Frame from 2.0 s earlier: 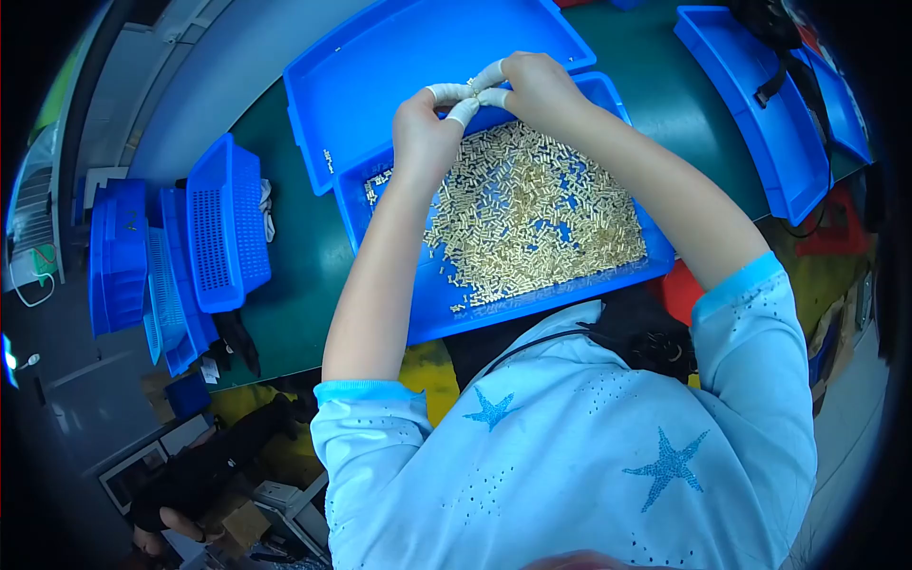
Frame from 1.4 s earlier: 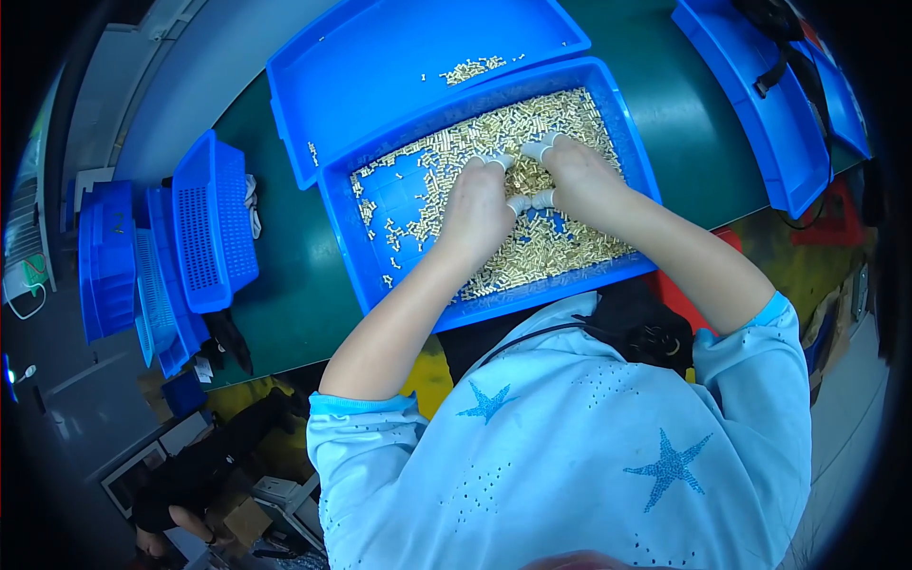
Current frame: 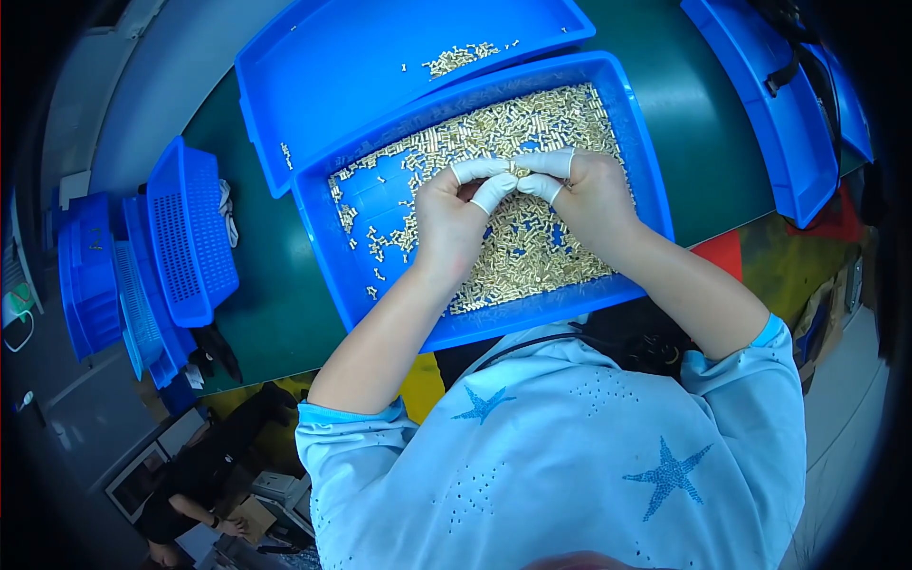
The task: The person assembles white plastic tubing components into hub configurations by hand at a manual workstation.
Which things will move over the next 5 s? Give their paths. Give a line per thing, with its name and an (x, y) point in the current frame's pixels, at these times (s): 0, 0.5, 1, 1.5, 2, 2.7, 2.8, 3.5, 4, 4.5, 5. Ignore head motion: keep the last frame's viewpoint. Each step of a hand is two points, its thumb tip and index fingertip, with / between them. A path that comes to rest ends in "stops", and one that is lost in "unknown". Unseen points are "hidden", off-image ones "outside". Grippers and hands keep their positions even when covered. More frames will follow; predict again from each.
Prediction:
left hand: (509, 178)/(506, 163) (512, 183)/(508, 169) (517, 186)/(512, 169) (514, 181)/(511, 160) (515, 178)/(512, 160) (512, 174)/(509, 156) (512, 174)/(509, 157) (514, 176)/(512, 156) (518, 178)/(518, 160) (521, 175)/(518, 158) (459, 130)/(451, 126)
right hand: (528, 185)/(523, 165) (528, 183)/(512, 158) (530, 181)/(517, 156) (533, 177)/(520, 149) (535, 177)/(520, 149) (535, 172)/(520, 147) (533, 171)/(521, 145) (536, 173)/(521, 148) (535, 178)/(521, 152) (534, 177)/(518, 154) (491, 96)/(483, 76)

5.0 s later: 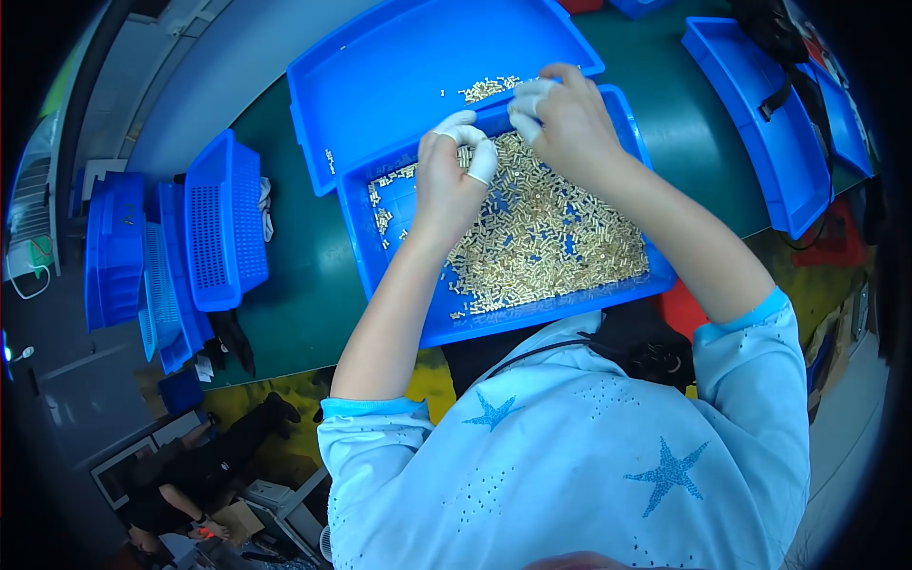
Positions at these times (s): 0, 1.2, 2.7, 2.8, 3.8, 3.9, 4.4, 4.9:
left hand: (490, 146)/(484, 143) (525, 204)/(525, 191) (522, 200)/(521, 191) (522, 198)/(521, 190) (525, 191)/(523, 180) (527, 191)/(524, 180) (525, 188)/(518, 177) (529, 190)/(518, 165)
right hand: (518, 121)/(512, 103) (545, 202)/(540, 188) (544, 203)/(539, 187) (543, 201)/(538, 187) (544, 191)/(537, 177) (545, 192)/(539, 176) (545, 197)/(540, 183) (548, 189)/(538, 168)

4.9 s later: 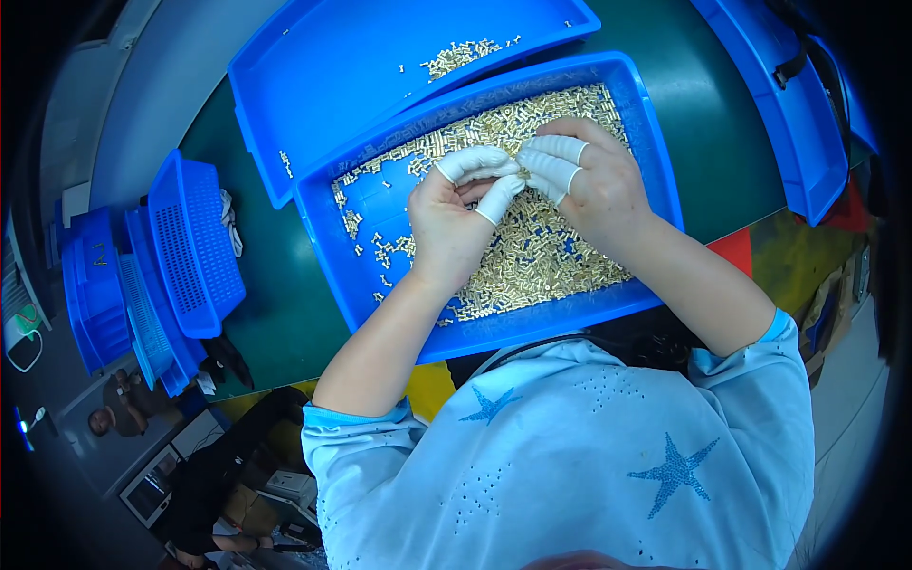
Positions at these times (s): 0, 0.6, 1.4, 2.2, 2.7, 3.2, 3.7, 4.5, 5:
bunch of small brass tubes: (522, 172) (526, 175) (526, 171) (505, 155) (443, 63) hidden hidden hidden hidden
bunch of small brass tubes: hidden hidden hidden hidden hidden (521, 183) (517, 170) (522, 152) (534, 155)
left hand: (515, 183)/(500, 154) (513, 185)/(480, 120) (519, 178)/(486, 117) (495, 157)/(457, 108) (430, 75)/(403, 49) (508, 206)/(500, 168) (506, 186)/(504, 167) (515, 169)/(507, 152) (528, 170)/(523, 152)
right hand: (538, 179)/(525, 157) (540, 182)/(531, 160) (539, 175)/(535, 158) (514, 165)/(511, 146) (457, 68)/(445, 33) (538, 201)/(528, 166) (529, 183)/(524, 164) (526, 164)/(522, 153) (549, 163)/(541, 144)

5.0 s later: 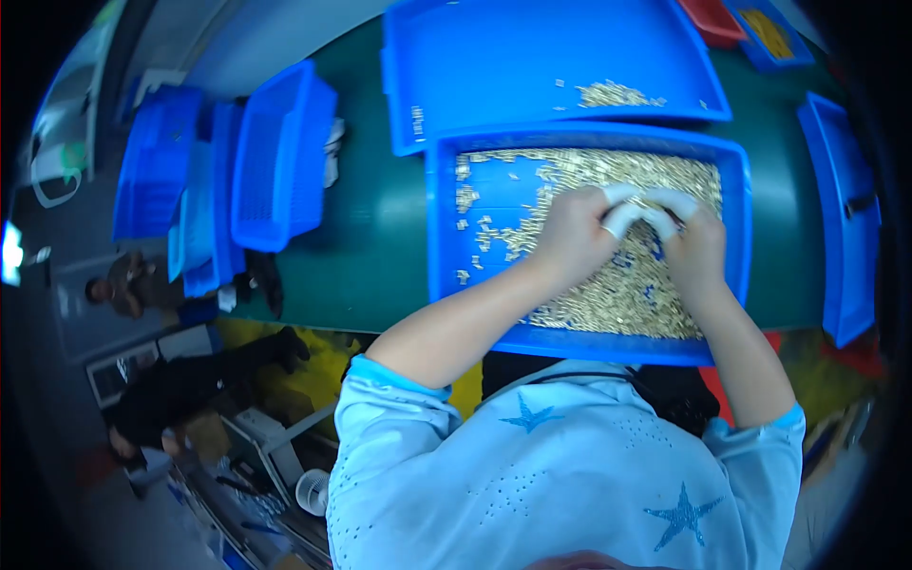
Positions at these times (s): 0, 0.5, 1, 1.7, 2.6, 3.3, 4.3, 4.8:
bunch of small brass tubes: (641, 202) (659, 199) (662, 187) (663, 181) (631, 200) (649, 213) (672, 209) (673, 187)
left hand: (635, 213)/(634, 196) (643, 211)/(645, 198) (653, 198)/(648, 192) (653, 197)/(646, 189) (621, 210)/(624, 193) (638, 223)/(641, 202) (661, 218)/(660, 207) (661, 204)/(656, 192)
right hand: (650, 213)/(649, 195) (670, 207)/(668, 191) (666, 196)/(663, 176) (663, 191)/(661, 171) (636, 213)/(638, 194) (652, 223)/(660, 199) (679, 213)/(671, 194) (677, 198)/(671, 175)

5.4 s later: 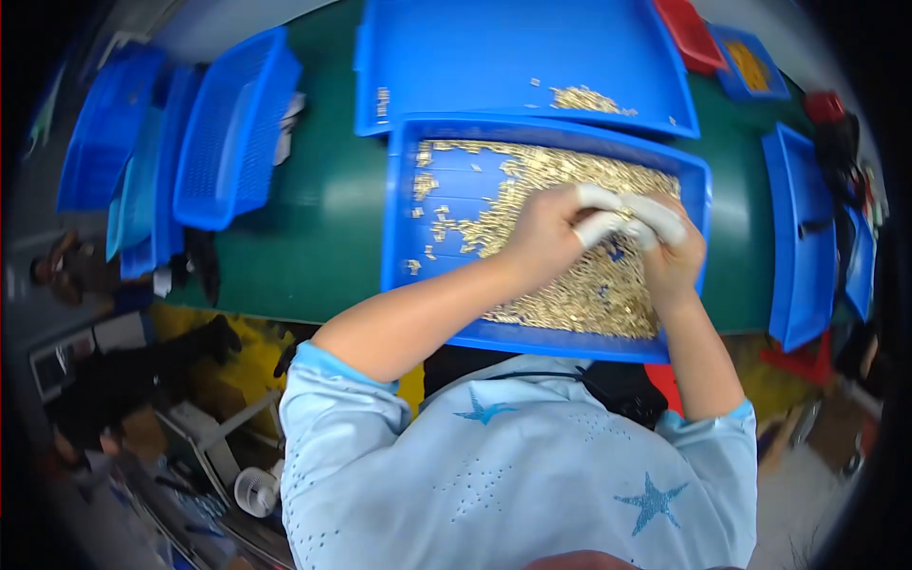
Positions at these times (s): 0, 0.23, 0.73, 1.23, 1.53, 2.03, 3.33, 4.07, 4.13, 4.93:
right hand: (628, 222)/(630, 202) (622, 234)/(631, 211) (619, 238)/(628, 213) (617, 243)/(630, 213) (619, 242)/(628, 214) (617, 240)/(628, 205) (621, 244)/(631, 213) (623, 246)/(634, 216) (623, 246)/(634, 214) (613, 227)/(618, 209)

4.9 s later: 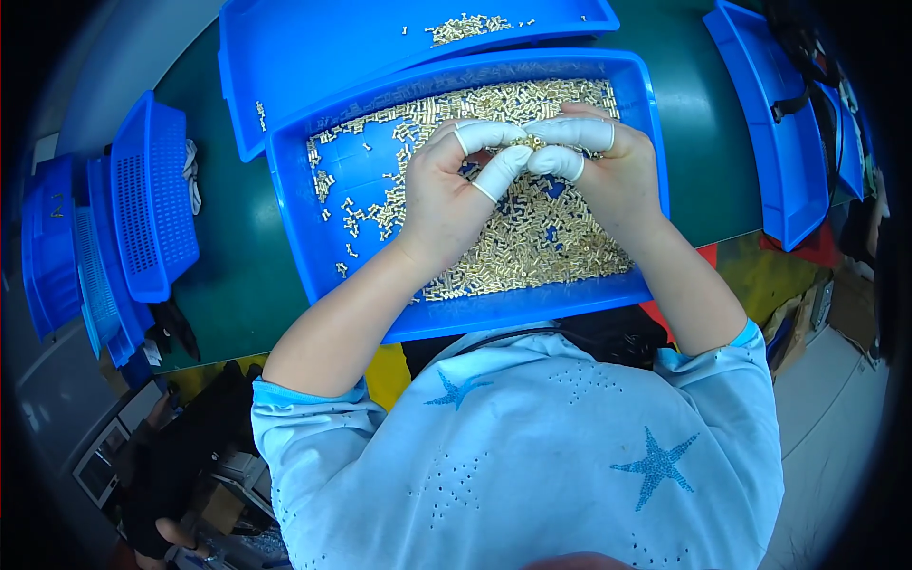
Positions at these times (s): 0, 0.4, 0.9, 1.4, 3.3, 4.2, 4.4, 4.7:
bunch of small brass tubes: (530, 142) (506, 115) (447, 22) hidden hidden hidden hidden hidden
left hand: (521, 159)/(517, 139) (505, 127)/(500, 116) (443, 20)/(437, 17) (448, 229)/(401, 159) (482, 165)/(467, 136) (467, 154)/(460, 136) stops
right hand: (531, 159)/(532, 135) (513, 120)/(508, 114) outside/(448, 13) (539, 213)/(526, 124) (502, 163)/(505, 137) (497, 157)/(493, 138) stops

